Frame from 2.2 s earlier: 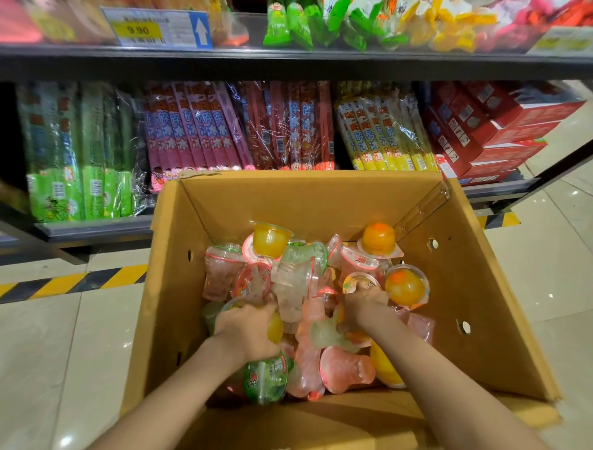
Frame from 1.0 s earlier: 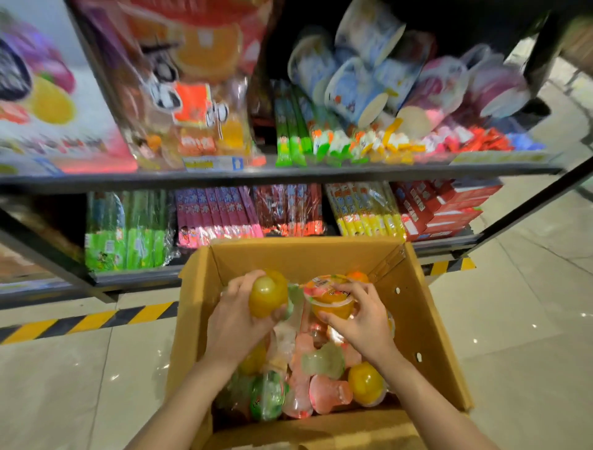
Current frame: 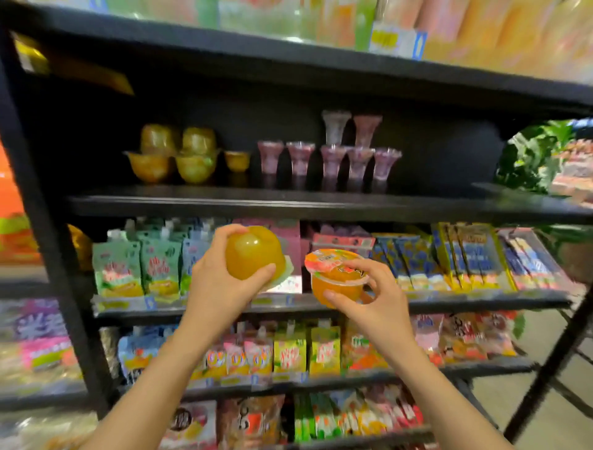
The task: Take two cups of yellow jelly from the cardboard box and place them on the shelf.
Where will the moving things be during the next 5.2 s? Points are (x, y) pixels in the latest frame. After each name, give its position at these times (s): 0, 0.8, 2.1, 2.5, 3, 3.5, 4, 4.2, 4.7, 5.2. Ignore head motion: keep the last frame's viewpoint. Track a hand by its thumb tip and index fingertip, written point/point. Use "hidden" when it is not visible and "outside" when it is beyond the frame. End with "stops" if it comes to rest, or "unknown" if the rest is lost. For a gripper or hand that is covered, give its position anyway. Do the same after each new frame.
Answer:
yellow jelly cup with green lid: (255, 253) (212, 141) (226, 127) (233, 138) (238, 145) (237, 145) (239, 143) (239, 143) (239, 143) hidden
yellow jelly cup with orange lid: (335, 277) (262, 176) (232, 162) (233, 164) (235, 165) (235, 166) (239, 167) (239, 167) (239, 167) hidden
left hand: (274, 262)/(250, 228) (226, 146)/(206, 118) (233, 134)/(229, 115) (239, 143)/(235, 126) (244, 150)/(240, 135) (239, 149)/(241, 137) (240, 150)/(239, 133) (259, 174)/(255, 158) (297, 287)/(292, 272) outside
right hand: (324, 293)/(339, 264) (253, 185)/(267, 170) (233, 161)/(255, 139) (237, 162)/(258, 142) (238, 163)/(260, 145) (237, 161)/(257, 145) (283, 164)/(288, 153) (304, 175)/(306, 166) (333, 288)/(329, 272) outside

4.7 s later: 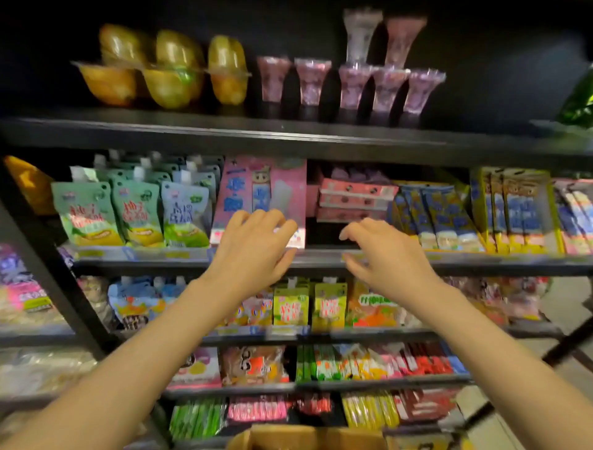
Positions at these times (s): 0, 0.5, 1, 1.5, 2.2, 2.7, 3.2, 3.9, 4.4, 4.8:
left hand: (294, 245)/(289, 226) (287, 428)/(288, 410) outside outside outside outside outside outside outside outside/(283, 443)
right hand: (340, 248)/(336, 227) (343, 439)/(342, 417) outside outside outside outside outside outside outside outside/(324, 449)

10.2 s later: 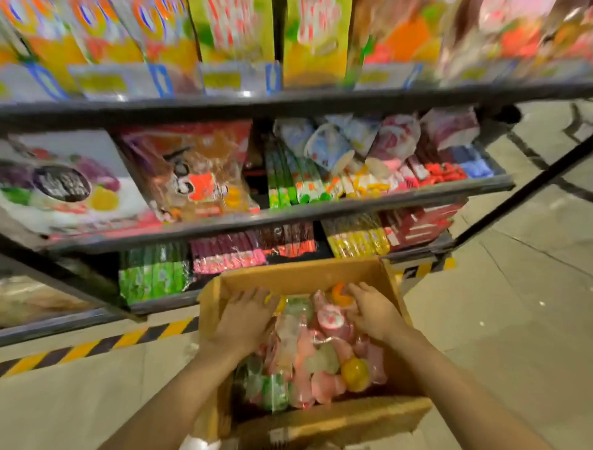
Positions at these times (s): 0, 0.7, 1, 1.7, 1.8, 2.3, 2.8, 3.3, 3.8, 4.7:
yellow jelly cup with green lid: (277, 302) (276, 302) (277, 300) (276, 307) (277, 310) (277, 312) (256, 290) (163, 169) hidden hidden
yellow jelly cup with orange lid: (341, 294) (339, 295) (338, 292) (332, 306) (336, 311) (334, 316) (314, 285) (300, 169) hidden hidden
left hand: (272, 315)/(277, 289) (277, 307)/(268, 287) (281, 303)/(268, 283) (283, 315)/(271, 294) (284, 316)/(272, 296) (285, 320)/(272, 300) (269, 299)/(251, 282) (207, 192)/(126, 128) unknown
right hand: (343, 308)/(342, 289) (338, 301)/(347, 289) (332, 296)/(344, 284) (327, 315)/(340, 298) (329, 320)/(341, 293) (325, 324)/(337, 307) (304, 296)/(319, 276) (277, 189)/(316, 138) unknown

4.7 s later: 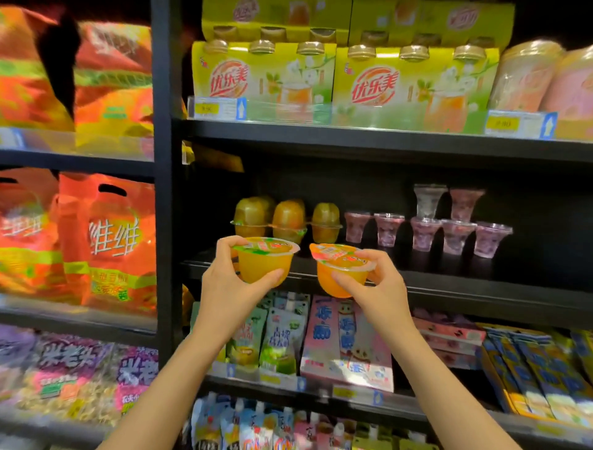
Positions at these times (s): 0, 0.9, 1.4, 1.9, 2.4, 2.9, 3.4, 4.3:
yellow jelly cup with green lid: (264, 260) (237, 240) (238, 240) (238, 241) stops
yellow jelly cup with orange lid: (340, 270) (294, 248) (288, 249) (283, 247) stops
left hand: (279, 269)/(247, 237) (245, 245)/(228, 224) (246, 236)/(231, 225) (244, 238)/(230, 224) (268, 253)/(253, 233) (404, 425)/(398, 384) outside outside
right hand: (329, 274)/(347, 252) (292, 246)/(306, 226) (285, 239)/(299, 222) (281, 237)/(297, 222) (323, 266)/(331, 245) (441, 433)/(438, 395) outside outside

